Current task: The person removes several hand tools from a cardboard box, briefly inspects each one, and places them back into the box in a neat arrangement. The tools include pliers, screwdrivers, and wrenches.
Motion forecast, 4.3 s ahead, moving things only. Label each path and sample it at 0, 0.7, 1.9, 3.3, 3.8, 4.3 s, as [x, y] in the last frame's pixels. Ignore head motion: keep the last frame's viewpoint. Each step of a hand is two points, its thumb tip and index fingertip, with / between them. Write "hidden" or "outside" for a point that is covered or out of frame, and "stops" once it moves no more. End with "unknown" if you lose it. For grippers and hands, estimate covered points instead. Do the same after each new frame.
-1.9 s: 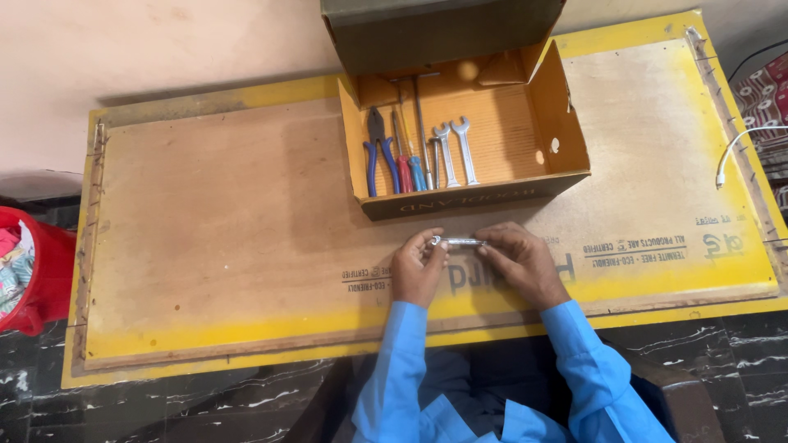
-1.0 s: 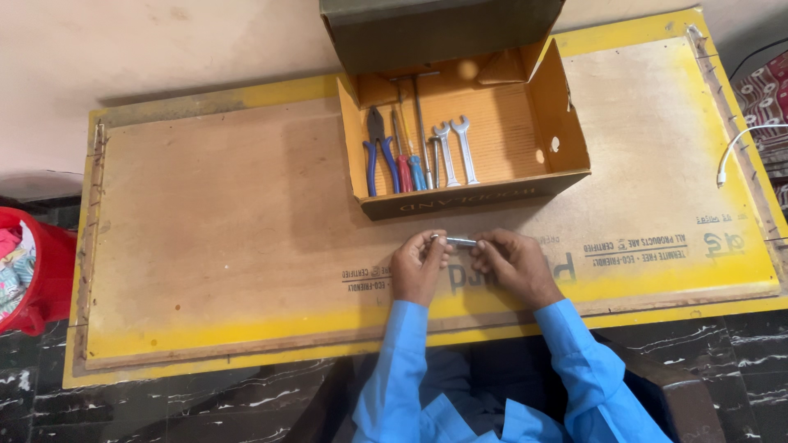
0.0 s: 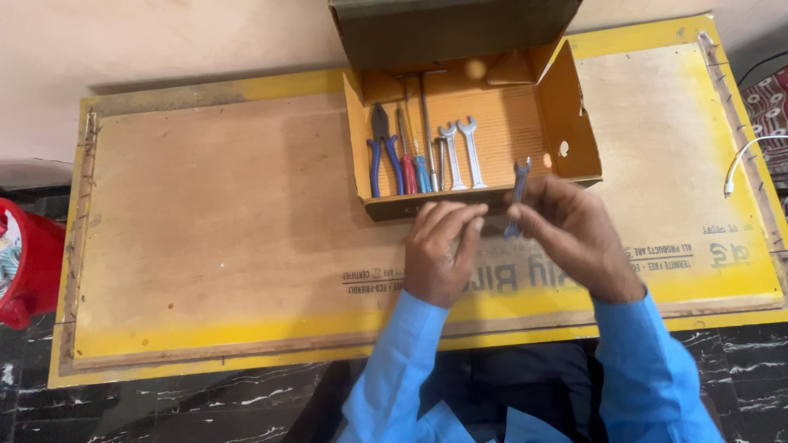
small silver open-end wrench: [517, 197] [496, 143] [490, 151] stops
left hand: [479, 217]/[482, 207] [484, 193]/[474, 182] [485, 194]/[475, 184] [434, 206]/[434, 189] stops
right hand: [514, 217]/[511, 204] [495, 146]/[500, 147] [493, 146]/[499, 147] [474, 217]/[477, 186] [492, 167]/[502, 171] [472, 166]/[483, 166]

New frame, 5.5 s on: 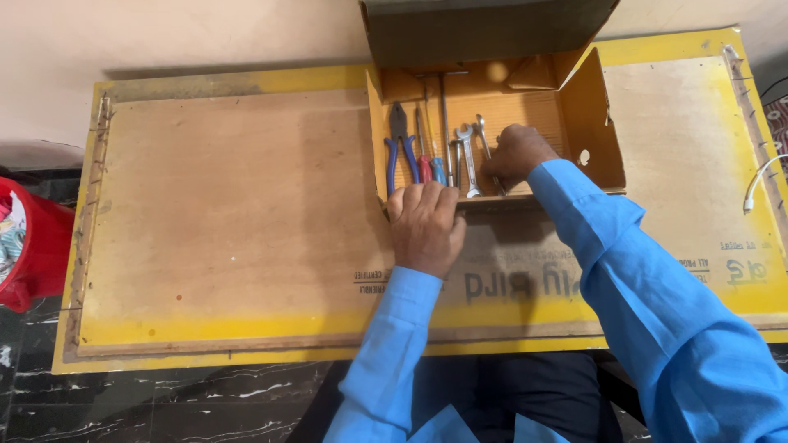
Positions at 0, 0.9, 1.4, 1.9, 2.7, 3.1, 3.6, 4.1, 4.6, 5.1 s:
large silver open-end wrench: [490, 155] [499, 161] [480, 255] [477, 252] [477, 245] [477, 244] [477, 242] [484, 241] stops
left hand: [457, 213]/[456, 197] [467, 207]/[450, 177] [447, 247]/[440, 229] [453, 254]/[446, 242] [457, 252]/[453, 244] [457, 252]/[453, 242] [457, 249]/[452, 242] [460, 245]/[459, 238] [475, 169]/[475, 163] [452, 145]/[451, 146]
right hand: [490, 174]/[503, 169] [523, 190]/[516, 191] [507, 269]/[509, 259] [503, 259]/[508, 254] [498, 252]/[502, 248] [497, 253]/[500, 247] [501, 248]/[501, 243] [518, 243]/[514, 234] [517, 158]/[514, 147] [466, 137]/[466, 126]

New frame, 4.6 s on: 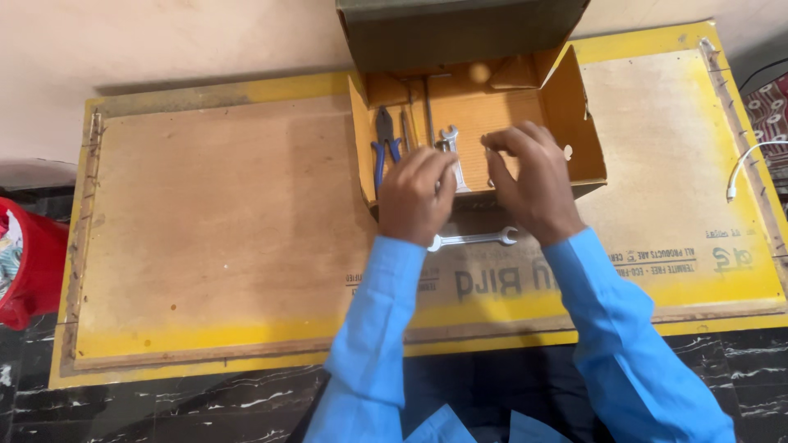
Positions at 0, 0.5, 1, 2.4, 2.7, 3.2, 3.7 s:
dark metal hex key: [442, 165] [442, 165] [440, 160] [472, 154] [481, 232] [478, 238] [468, 232]
left hand: [451, 165]/[451, 159] [431, 143]/[430, 144] [432, 146]/[427, 149] [428, 169]/[425, 152] [460, 238]/[456, 223] [451, 250]/[449, 241] [445, 240]/[444, 237]
right hand: [491, 152]/[488, 142] [446, 135]/[446, 124] [437, 138]/[445, 133] [516, 148]/[518, 143] [516, 234]/[517, 222] [500, 245]/[507, 232] [491, 233]/[499, 220]

